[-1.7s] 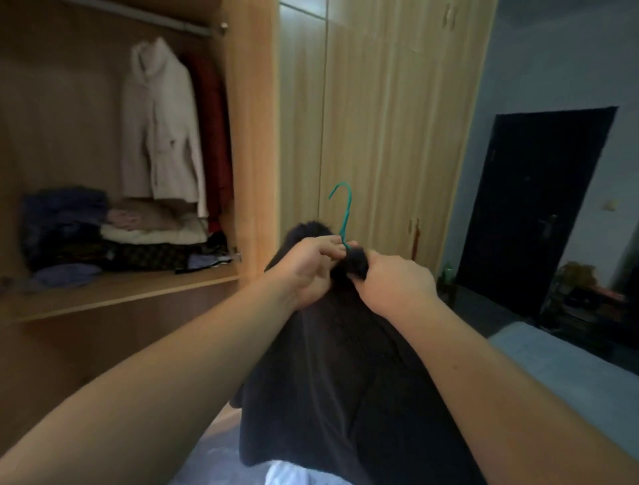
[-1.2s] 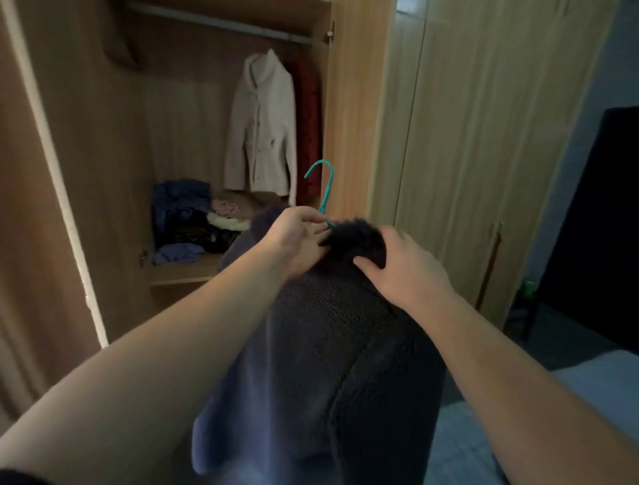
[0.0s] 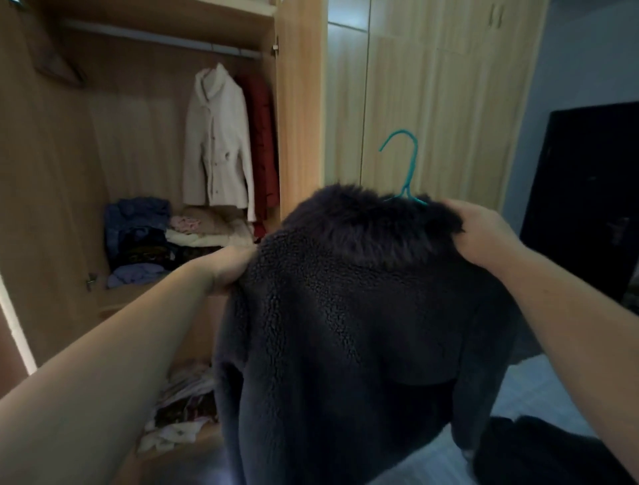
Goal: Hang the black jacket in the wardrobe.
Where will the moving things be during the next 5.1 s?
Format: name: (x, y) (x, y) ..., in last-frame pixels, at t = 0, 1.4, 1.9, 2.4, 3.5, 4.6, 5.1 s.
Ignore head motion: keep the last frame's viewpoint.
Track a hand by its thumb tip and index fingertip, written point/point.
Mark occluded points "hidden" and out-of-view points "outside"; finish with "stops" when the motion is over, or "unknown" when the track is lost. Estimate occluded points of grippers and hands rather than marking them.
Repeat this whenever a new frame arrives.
black fur-collared jacket on teal hanger: (354, 335) (358, 337) (354, 345) (360, 363) (416, 357) (258, 307) (199, 225)
left hand: (274, 244)/(282, 261) (301, 226)/(296, 224) (290, 228)/(284, 220) (310, 235)/(318, 217) (302, 292)/(296, 254) (207, 243)/(209, 212) (153, 171)/(143, 143)
right hand: (448, 231)/(430, 209) (439, 255)/(466, 213) (472, 244)/(452, 232) (412, 272)/(406, 264) (454, 262)/(457, 262) (279, 237)/(269, 225) (217, 167)/(217, 166)

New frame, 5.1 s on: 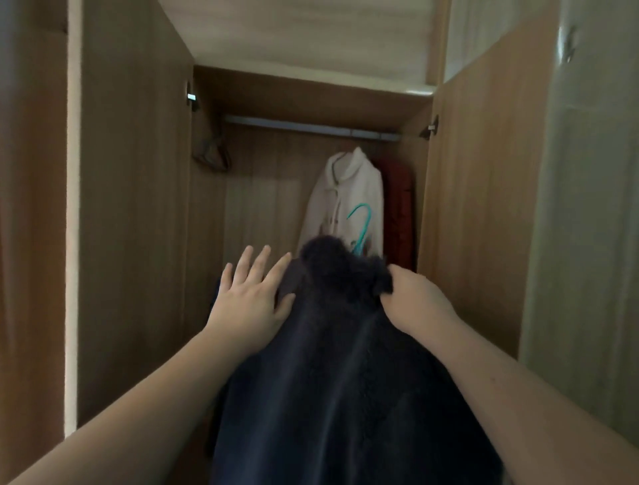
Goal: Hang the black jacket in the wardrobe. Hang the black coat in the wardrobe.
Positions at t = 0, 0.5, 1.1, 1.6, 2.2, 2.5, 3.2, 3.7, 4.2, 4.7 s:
black fur-collared jacket on teal hanger: (344, 385) (339, 248) (314, 207) (308, 194) (313, 201) (315, 208) (326, 253) hidden hidden hidden
left hand: (292, 290)/(287, 249) (288, 178)/(282, 148) (283, 158)/(279, 138) (288, 156)/(285, 138) (297, 164)/(296, 146) (308, 173)/(306, 154) (388, 283)/(388, 259) outside outside outside
right hand: (381, 288)/(378, 285) (358, 183)/(358, 174) (336, 169)/(337, 161) (329, 159)/(328, 152) (324, 163)/(328, 158) (323, 170)/(331, 155) (397, 287)/(409, 264) outside outside unknown

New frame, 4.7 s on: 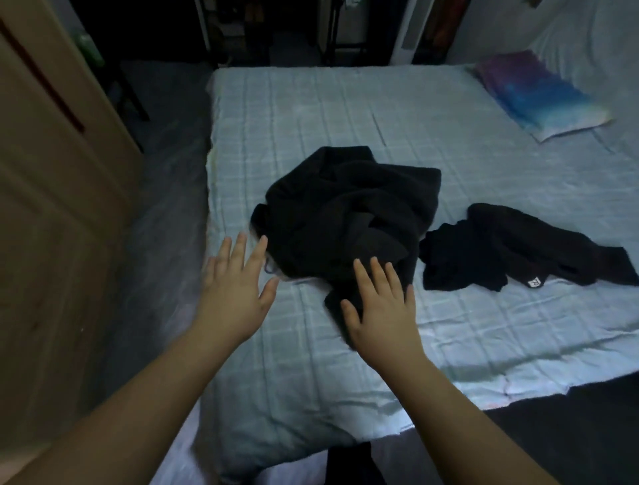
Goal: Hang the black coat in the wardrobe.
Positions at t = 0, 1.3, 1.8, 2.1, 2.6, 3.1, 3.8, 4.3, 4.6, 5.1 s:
black buttoned coat on purple hanger: (349, 215) (352, 211) (381, 230) (438, 221) (496, 219) (526, 205) (530, 20) (496, 35) (476, 17) outside
left hand: (274, 277)/(259, 237) (268, 273)/(254, 247) (287, 175)/(279, 131) (358, 131)/(364, 76) (445, 108)/(453, 74) outside unknown
right hand: (346, 298)/(360, 258) (313, 251)/(310, 237) (359, 171)/(367, 162) (455, 125)/(455, 130) (595, 100)/(587, 117) (624, 61)/(598, 74) unknown

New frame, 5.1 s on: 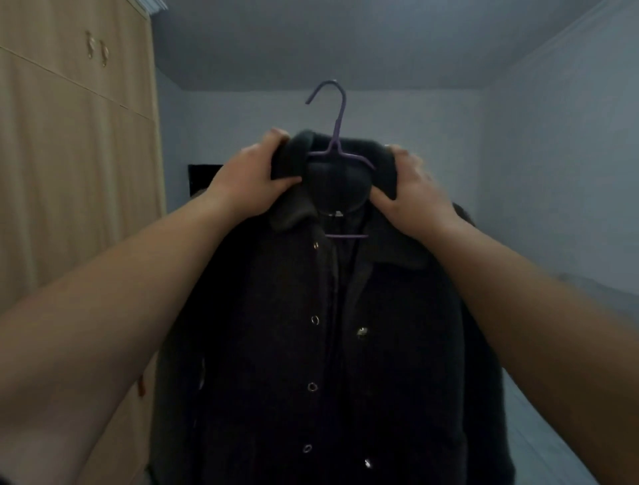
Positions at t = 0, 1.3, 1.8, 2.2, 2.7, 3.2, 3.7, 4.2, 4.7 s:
black buttoned coat on purple hanger: (334, 330) (329, 333) (282, 380) outside hidden hidden hidden hidden hidden
left hand: (299, 180)/(290, 149) (289, 231)/(284, 193) (194, 234)/(179, 176) unknown
right hand: (367, 189)/(385, 150) (366, 253)/(361, 189) (297, 232)/(295, 217) unknown

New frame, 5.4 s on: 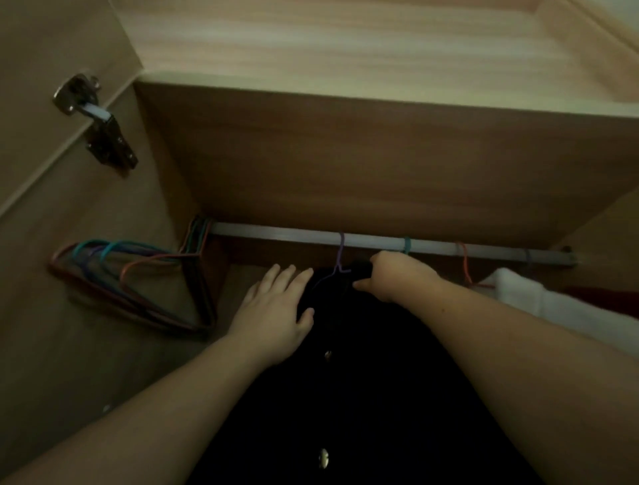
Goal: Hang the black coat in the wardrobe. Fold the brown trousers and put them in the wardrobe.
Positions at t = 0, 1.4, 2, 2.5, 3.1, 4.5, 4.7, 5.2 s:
black buttoned coat on purple hanger: (349, 395) outside outside outside outside hidden hidden hidden

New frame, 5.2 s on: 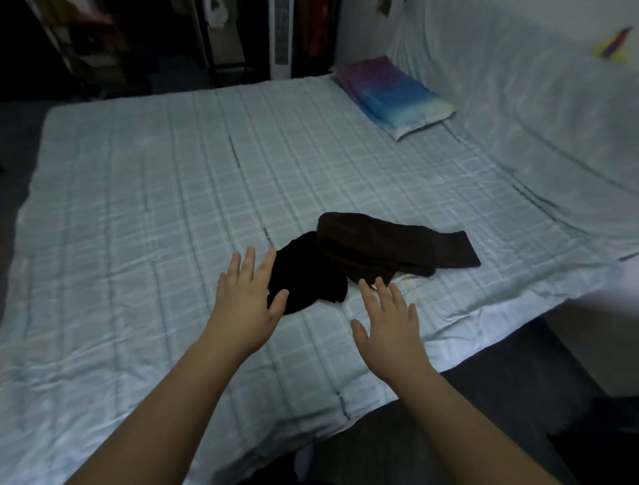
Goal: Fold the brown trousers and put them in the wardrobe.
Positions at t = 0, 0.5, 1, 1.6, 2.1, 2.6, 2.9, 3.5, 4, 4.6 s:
dark brown trousers: (389, 247) (389, 247) (391, 242) (339, 239) (194, 293) (92, 326) (100, 289) (92, 309) (87, 328) (73, 274)
left hand: (285, 287)/(269, 246) (302, 247)/(293, 221) (319, 253)/(308, 232) (302, 258)/(291, 225) (139, 418)/(35, 342) outside outside outside/(0, 265) outside outside
right hand: (354, 316)/(366, 277) (343, 261)/(354, 232) (338, 259)/(343, 229) (363, 223)/(355, 199) (200, 245)/(187, 232) (101, 228)/(103, 216) (82, 208)/(95, 212) outside/(73, 256) (131, 263)/(132, 258) (150, 153)/(143, 148)

